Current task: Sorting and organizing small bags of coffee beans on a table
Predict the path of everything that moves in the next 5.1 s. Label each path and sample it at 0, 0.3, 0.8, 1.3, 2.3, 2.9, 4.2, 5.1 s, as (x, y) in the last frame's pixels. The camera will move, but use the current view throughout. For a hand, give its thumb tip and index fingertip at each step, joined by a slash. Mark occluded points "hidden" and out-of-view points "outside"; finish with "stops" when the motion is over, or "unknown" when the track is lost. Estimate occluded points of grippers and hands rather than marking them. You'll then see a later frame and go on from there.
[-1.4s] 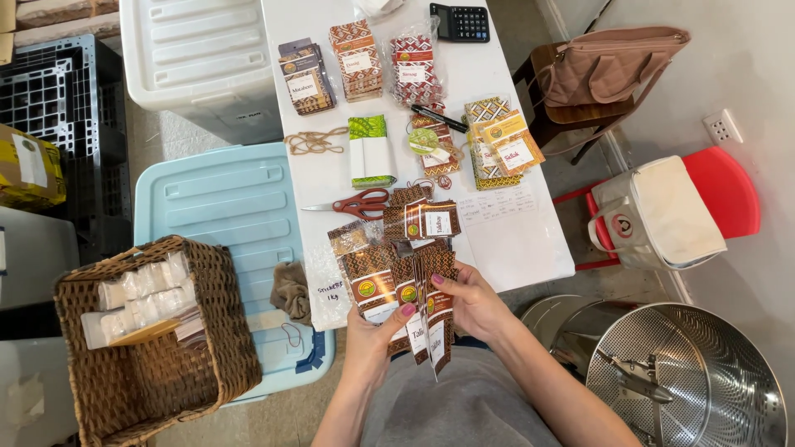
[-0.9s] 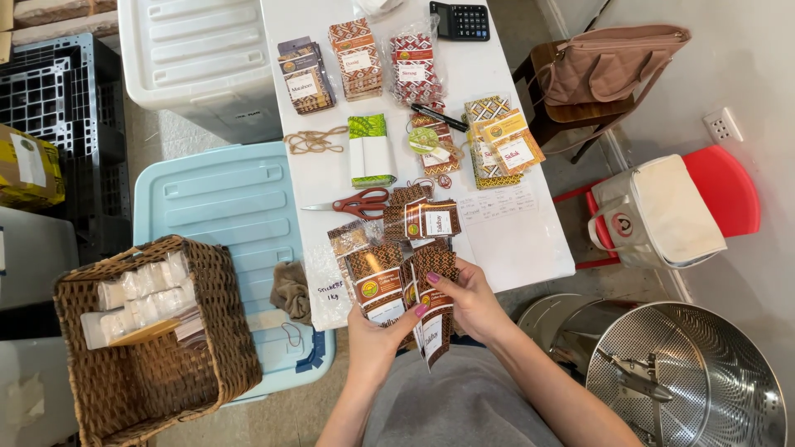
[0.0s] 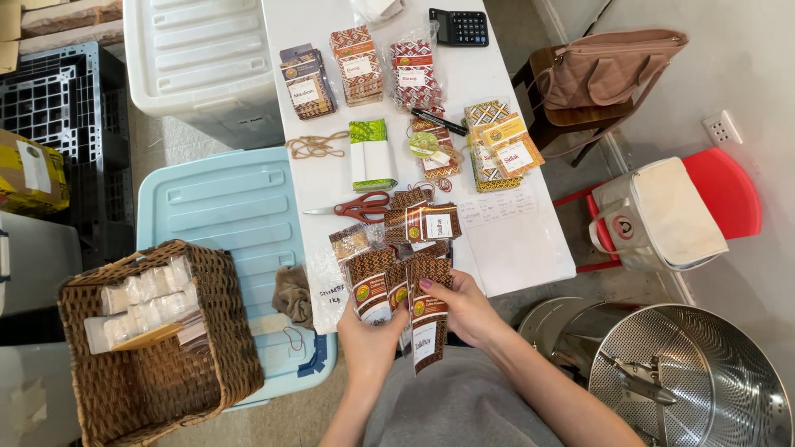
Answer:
stack of brown patterned coffee labels: (400, 300) (401, 295) (406, 304) (401, 296) (399, 300) (415, 304) (423, 304) (416, 300)
left hand: (406, 304)/(389, 279) (398, 300)/(380, 283) (415, 313)/(393, 288) (395, 297)/(377, 280) (381, 293)/(375, 283) (402, 292)/(368, 295) (409, 312)/(405, 301) (384, 296)/(389, 288)
right hand: (421, 284)/(417, 280) (433, 271)/(436, 265) (427, 289)/(416, 278) (441, 277)/(460, 258) (429, 289)/(423, 280) (430, 289)/(421, 277) (445, 278)/(437, 259) (436, 287)/(427, 272)

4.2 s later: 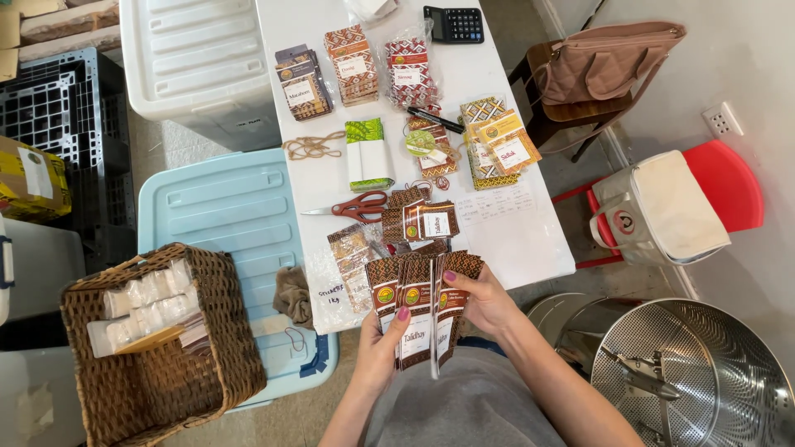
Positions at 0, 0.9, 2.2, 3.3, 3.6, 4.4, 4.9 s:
stack of brown patterned coffee labels: (420, 304) (413, 300) (418, 310) (426, 308) (426, 311) (438, 320) (416, 325)
left hand: (406, 312)/(403, 301) (381, 296)/(385, 288) (400, 298)/(405, 293) (408, 297)/(408, 289) (404, 301)/(409, 296) (416, 319)/(408, 300) (380, 305)/(380, 292)
right hand: (441, 277)/(433, 258) (432, 287)/(424, 272) (435, 291)/(425, 274) (440, 288)/(434, 278) (441, 293)/(432, 282) (437, 292)/(445, 282) (420, 310)/(421, 311)

